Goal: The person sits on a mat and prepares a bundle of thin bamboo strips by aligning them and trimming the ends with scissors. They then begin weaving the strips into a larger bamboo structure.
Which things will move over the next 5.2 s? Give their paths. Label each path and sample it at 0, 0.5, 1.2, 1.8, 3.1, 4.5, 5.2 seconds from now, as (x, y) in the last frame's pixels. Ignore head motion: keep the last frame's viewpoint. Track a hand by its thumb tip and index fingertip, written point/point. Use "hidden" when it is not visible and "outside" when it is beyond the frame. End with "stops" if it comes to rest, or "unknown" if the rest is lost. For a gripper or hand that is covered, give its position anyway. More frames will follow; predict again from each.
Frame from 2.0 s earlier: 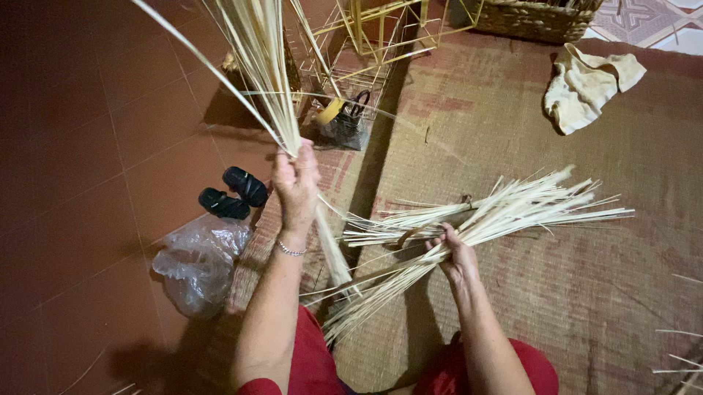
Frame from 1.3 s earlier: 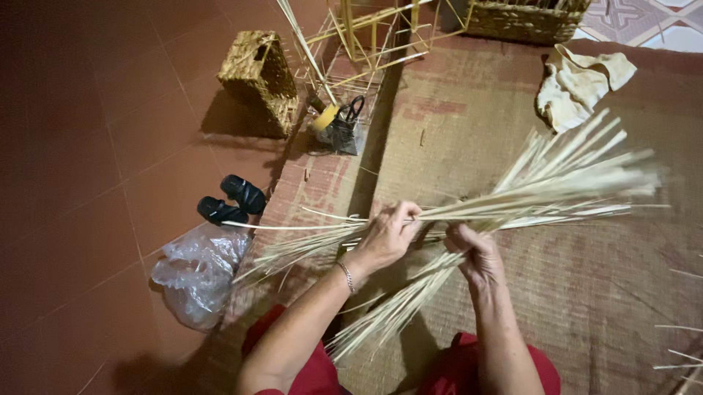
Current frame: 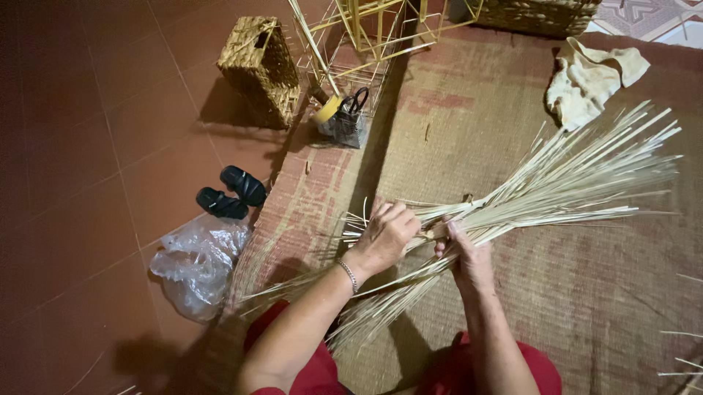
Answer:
bundle of thin bamboo strips: (450, 223) (454, 224) (446, 216) (446, 229) (366, 194) (404, 203) (529, 179)
tied bundle of bamboo strips: (461, 246) (465, 243) (462, 241) (463, 242) (496, 257) (449, 241) (449, 241)
short brown binding tie: (431, 234) (432, 234) (431, 219) (438, 233) (394, 283) hidden hidden
left hand: (410, 230)/(414, 230) (419, 224)/(417, 224) (424, 232)/(425, 231) (426, 236)/(428, 232) (368, 195)/(369, 192) (399, 229)/(387, 228) (547, 217)/(549, 189)
right hand: (454, 224)/(449, 219) (452, 224)/(450, 223) (441, 230)/(444, 219) (448, 238)/(450, 220) (497, 225)/(499, 227) (415, 222)/(419, 212) (470, 254)/(479, 250)

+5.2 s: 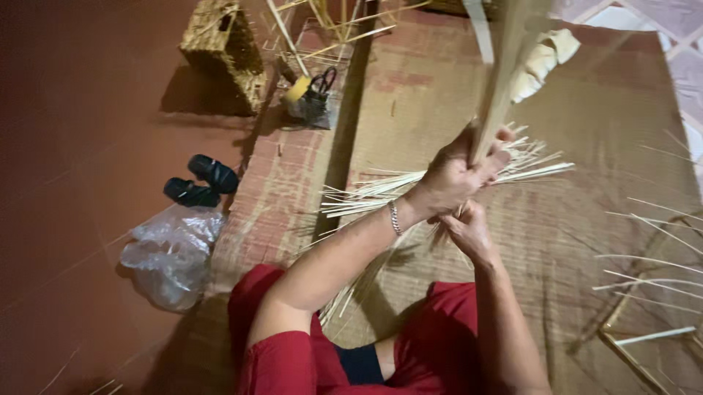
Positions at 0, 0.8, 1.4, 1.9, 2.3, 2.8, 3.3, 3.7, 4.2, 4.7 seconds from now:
bundle of thin bamboo strips: (487, 137) (504, 171) (391, 137) (319, 169) (341, 178) (361, 192) (340, 182) (336, 185) (350, 179) (359, 181)
single thin bamboo strip: hidden hidden hidden (369, 97) (407, 157) (468, 155) (519, 210) (510, 237) stops
left hand: (504, 158)/(504, 135) (531, 187)/(536, 161) (412, 136)/(426, 133) (332, 156)/(346, 160) (358, 182)/(371, 193) (378, 197)/(386, 207) (355, 184)/(364, 191) (352, 182)/(362, 177) (364, 188)/(374, 189) (374, 191)/(384, 195)
right hand: (440, 214)/(447, 211) (459, 219)/(459, 208) (416, 212)/(423, 202) (362, 230)/(350, 238) (383, 159)/(377, 149) (472, 132)/(470, 140) (566, 207)/(563, 211) (570, 226)/(576, 227) (436, 192)/(429, 183) (395, 147)/(389, 139)

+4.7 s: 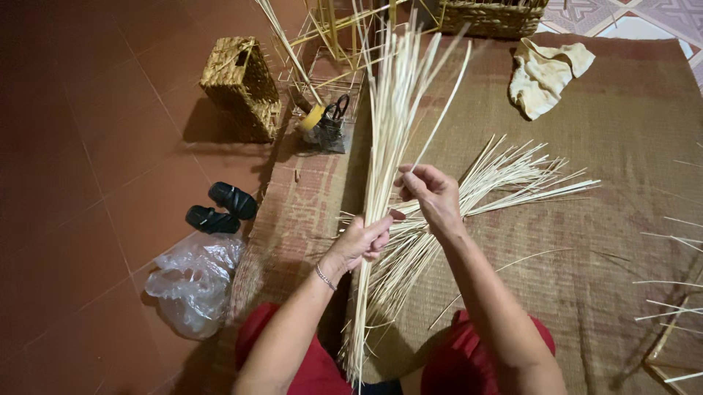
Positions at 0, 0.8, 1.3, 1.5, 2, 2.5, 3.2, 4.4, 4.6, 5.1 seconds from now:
bundle of thin bamboo strips: (376, 208) (396, 218) (385, 234) (370, 235) (380, 232) (374, 237) (332, 226) (331, 220) (338, 223) (353, 233)
single thin bamboo strip: hidden hidden hidden hidden hidden (499, 202) (493, 204) (534, 230) (518, 249) (549, 236)
left hand: (391, 218)/(401, 221) (392, 225)/(395, 210) (369, 251)/(364, 258) (362, 251)/(364, 254) (360, 253)/(349, 256) (355, 256)/(350, 260) (334, 241)/(336, 239) (336, 226)/(335, 225) (344, 230)/(344, 228) (356, 242)/(358, 238)
right hand: (410, 175)/(403, 167) (460, 201)/(455, 209) (412, 229)/(406, 230) (441, 217)/(441, 212) (529, 199)/(534, 189) (519, 204)/(516, 199) (574, 203)/(556, 196) (545, 223)/(548, 215) (544, 233)/(547, 229) (496, 158)/(503, 148)

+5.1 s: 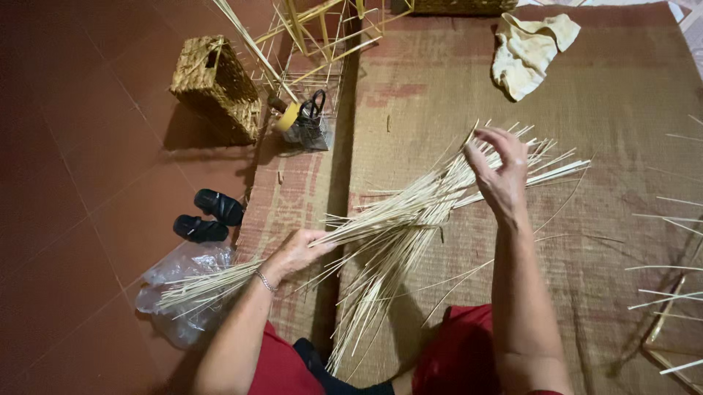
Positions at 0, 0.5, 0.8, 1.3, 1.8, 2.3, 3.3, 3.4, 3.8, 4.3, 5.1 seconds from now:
bundle of thin bamboo strips: (330, 237) (313, 240) (289, 242) (287, 224) (325, 221) (320, 221) (328, 235) (327, 231) (332, 231) (307, 223) (284, 199)
single thin bamboo strip: (423, 187) (476, 187) (576, 178) (554, 233) (472, 280) (472, 280) (472, 280) (472, 280) (472, 280) (472, 280) hidden
single thin bamboo strip: hidden hidden hidden hidden hidden (259, 220) (491, 193) (493, 189) (412, 194) (494, 229) (488, 235)
left hand: (333, 247)/(336, 241) (321, 251)/(316, 252) (304, 250)/(302, 250) (294, 226)/(298, 224) (329, 225)/(332, 222) (322, 223)/(322, 216) (343, 237)/(340, 227) (342, 236)/(338, 227) (342, 238)/(342, 232) (316, 231)/(314, 226) (296, 212)/(294, 208)
right hand: (470, 151)/(477, 139) (595, 126)/(586, 124) outside/(686, 161) (657, 198)/(652, 193) (491, 175)/(487, 174) (390, 165)/(390, 176) (605, 167)/(591, 169) (602, 171)/(580, 164) (429, 183)/(424, 177) (576, 186)/(569, 178) (494, 221)/(503, 219)

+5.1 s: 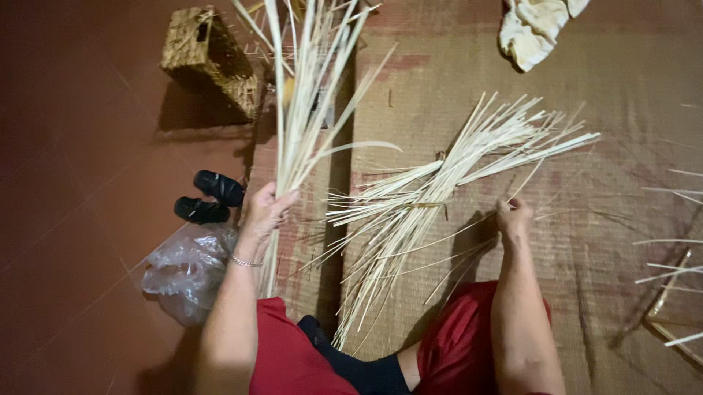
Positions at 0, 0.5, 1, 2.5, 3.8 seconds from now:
bundle of thin bamboo strips: (283, 181) (319, 190) (331, 201) (317, 205) (312, 197)
single thin bamboo strip: (494, 213) (466, 219) (466, 219) (466, 219) hidden
single thin bamboo strip: hidden hidden (396, 156) (464, 152) (462, 223)
left hand: (296, 194)/(294, 190) (323, 209)/(323, 206) (334, 219)/(338, 211) (323, 217)/(322, 220) (313, 214)/(314, 218)
right hand: (499, 198)/(508, 197) (422, 169)/(418, 161) (407, 137)/(402, 137) (479, 136)/(469, 138) (471, 174)/(467, 174)

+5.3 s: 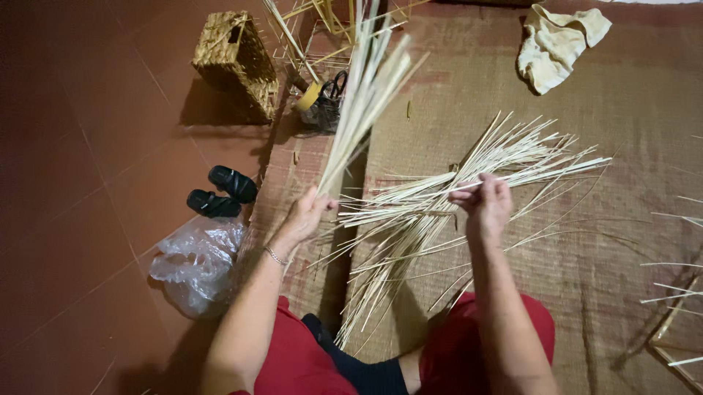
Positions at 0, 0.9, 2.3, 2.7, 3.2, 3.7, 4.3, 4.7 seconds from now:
bundle of thin bamboo strips: (327, 181) (316, 172) (351, 177) (347, 177) (264, 172) (237, 188) (235, 204) (234, 200)
single thin bamboo strip: (467, 188) (501, 206) hidden hidden hidden hidden hidden hidden
black-handled scissors: (333, 91) (333, 91) (333, 91) (333, 91) (333, 91) (333, 91) (324, 72) (317, 71)
left hand: (326, 195)/(329, 202) (318, 183)/(323, 189) (357, 187)/(359, 190) (355, 186)/(356, 182) (278, 177)/(278, 177) (256, 205)/(258, 210) (258, 223)/(254, 217) (256, 219)/(255, 214)
right hand: (490, 175)/(482, 176) (540, 182)/(529, 177) (407, 160)/(398, 162) (412, 158)/(409, 160) (380, 153)/(378, 156) (372, 113)/(367, 106) (328, 99)/(331, 90) (318, 96)/(328, 89)

